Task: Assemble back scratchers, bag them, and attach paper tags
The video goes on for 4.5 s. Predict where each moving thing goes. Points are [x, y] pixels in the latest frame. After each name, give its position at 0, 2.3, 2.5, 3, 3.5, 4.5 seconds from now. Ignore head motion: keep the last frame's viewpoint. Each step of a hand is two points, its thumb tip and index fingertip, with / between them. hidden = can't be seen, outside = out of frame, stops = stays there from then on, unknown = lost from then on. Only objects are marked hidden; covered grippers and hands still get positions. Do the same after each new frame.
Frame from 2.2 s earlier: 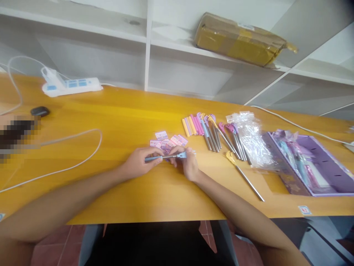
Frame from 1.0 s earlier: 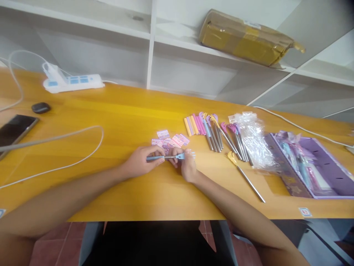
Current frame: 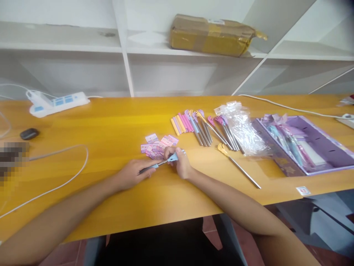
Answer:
blue telescopic back scratcher: [161, 163] [221, 142] [186, 148] [158, 164] stops
left hand: [154, 170]/[161, 161] [156, 170]/[149, 179] [155, 168]/[148, 178] [155, 168]/[147, 177] [156, 167]/[148, 177] [157, 172]/[150, 179]
right hand: [177, 147]/[168, 162] [337, 70]/[297, 96] [249, 89]/[212, 122] [180, 143]/[160, 161] [177, 139]/[162, 156] [171, 145]/[163, 161]

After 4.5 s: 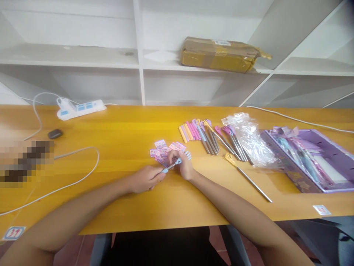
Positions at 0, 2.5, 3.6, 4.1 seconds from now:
blue telescopic back scratcher: [168, 168] [234, 157] [166, 172] [168, 176]
left hand: [166, 175]/[159, 182] [169, 180]/[160, 188] [165, 180]/[158, 188] [167, 181]/[156, 190]

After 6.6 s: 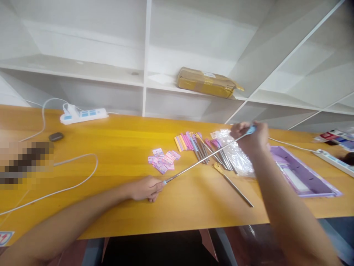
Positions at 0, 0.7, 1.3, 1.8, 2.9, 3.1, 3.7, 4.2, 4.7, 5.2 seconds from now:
blue telescopic back scratcher: [202, 160] [161, 175] [155, 169] [157, 167] [163, 167] [165, 170] [183, 159] [175, 168] [173, 163] [172, 164]
clear plastic bag: hidden hidden hidden [236, 151] [156, 167] [159, 169] [133, 146] [139, 150] stops
left hand: [167, 183]/[156, 195] [164, 177]/[154, 190] [155, 159]/[149, 178] [159, 165]/[158, 172] [164, 178]/[160, 182] [165, 183]/[162, 186] [146, 153]/[146, 156] [156, 163]/[156, 162] [149, 154]/[147, 156] [150, 154]/[148, 157]
right hand: [254, 113]/[243, 127] [176, 153]/[165, 170] [169, 168]/[164, 166] [234, 155]/[244, 156] [172, 159]/[168, 167] [168, 165]/[164, 169] [182, 156]/[179, 161] [171, 168]/[170, 166] [172, 163]/[173, 167] [171, 165]/[169, 167]

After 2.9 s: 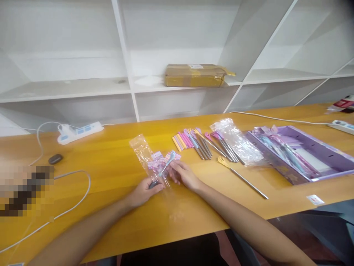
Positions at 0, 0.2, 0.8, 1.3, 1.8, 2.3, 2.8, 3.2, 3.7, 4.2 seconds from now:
blue telescopic back scratcher: [161, 172] [165, 175] [181, 160] [174, 171] [173, 166] [172, 167] [173, 166] [171, 169] [164, 169] [157, 165]
clear plastic bag: [155, 174] [158, 175] [128, 156] [135, 159] [131, 158] [133, 160] [129, 166] [128, 166] [127, 160] [131, 160]
left hand: [164, 184]/[162, 188] [166, 189]/[164, 192] [142, 161]/[144, 163] [155, 169]/[156, 167] [146, 161]/[145, 163] [147, 161]/[146, 164] [154, 166]/[154, 167] [154, 168]/[156, 167] [153, 167]/[154, 167] [148, 163]/[151, 167]
right hand: [170, 163]/[168, 170] [165, 170]/[164, 173] [179, 158]/[178, 164] [170, 172]/[169, 170] [172, 166]/[174, 170] [171, 168]/[169, 170] [170, 170]/[169, 162] [167, 177]/[168, 154] [167, 176]/[169, 153] [170, 171]/[170, 155]

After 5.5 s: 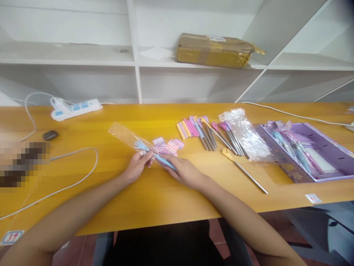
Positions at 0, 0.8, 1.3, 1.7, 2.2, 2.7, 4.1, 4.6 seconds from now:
blue telescopic back scratcher: [155, 155] [149, 152] [151, 149] [153, 146] [149, 143] [146, 145] [152, 153] [153, 154]
clear plastic bag: [139, 144] [140, 143] [147, 144] stops
left hand: [152, 151]/[152, 159] [149, 149]/[149, 158] [161, 166]/[158, 172] [163, 172]/[162, 173] [159, 164]/[161, 161] [155, 156]/[157, 153] [165, 174]/[165, 171] [164, 175]/[166, 169]
right hand: [166, 168]/[159, 156] [168, 171]/[164, 163] [166, 173]/[162, 153] [165, 172]/[162, 153] [170, 168]/[163, 165] [167, 174]/[165, 175] [163, 172]/[173, 174] [164, 169]/[171, 176]

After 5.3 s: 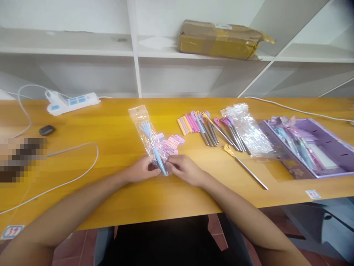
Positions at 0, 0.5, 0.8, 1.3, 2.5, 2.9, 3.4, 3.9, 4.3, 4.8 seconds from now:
blue telescopic back scratcher: [155, 150] [167, 174] [168, 190] [168, 200] [169, 208] stops
clear plastic bag: [150, 140] [167, 174] [168, 194] [168, 204] [168, 206] [168, 209] stops
left hand: [163, 172]/[165, 168] [162, 198]/[164, 193] [161, 160]/[163, 157] [157, 151]/[158, 154] [162, 165]/[164, 159] [163, 162]/[164, 162] [164, 166]/[165, 162] [160, 157]/[160, 156] [157, 154]/[155, 157] [158, 155]/[163, 155]
right hand: [166, 163]/[172, 170] [172, 154]/[173, 156] [165, 169]/[166, 166] [172, 152]/[173, 159] [170, 161]/[167, 158] [175, 149]/[175, 146] [172, 152]/[178, 147] [172, 152]/[178, 146] [176, 150]/[178, 144] [178, 143]/[181, 144]

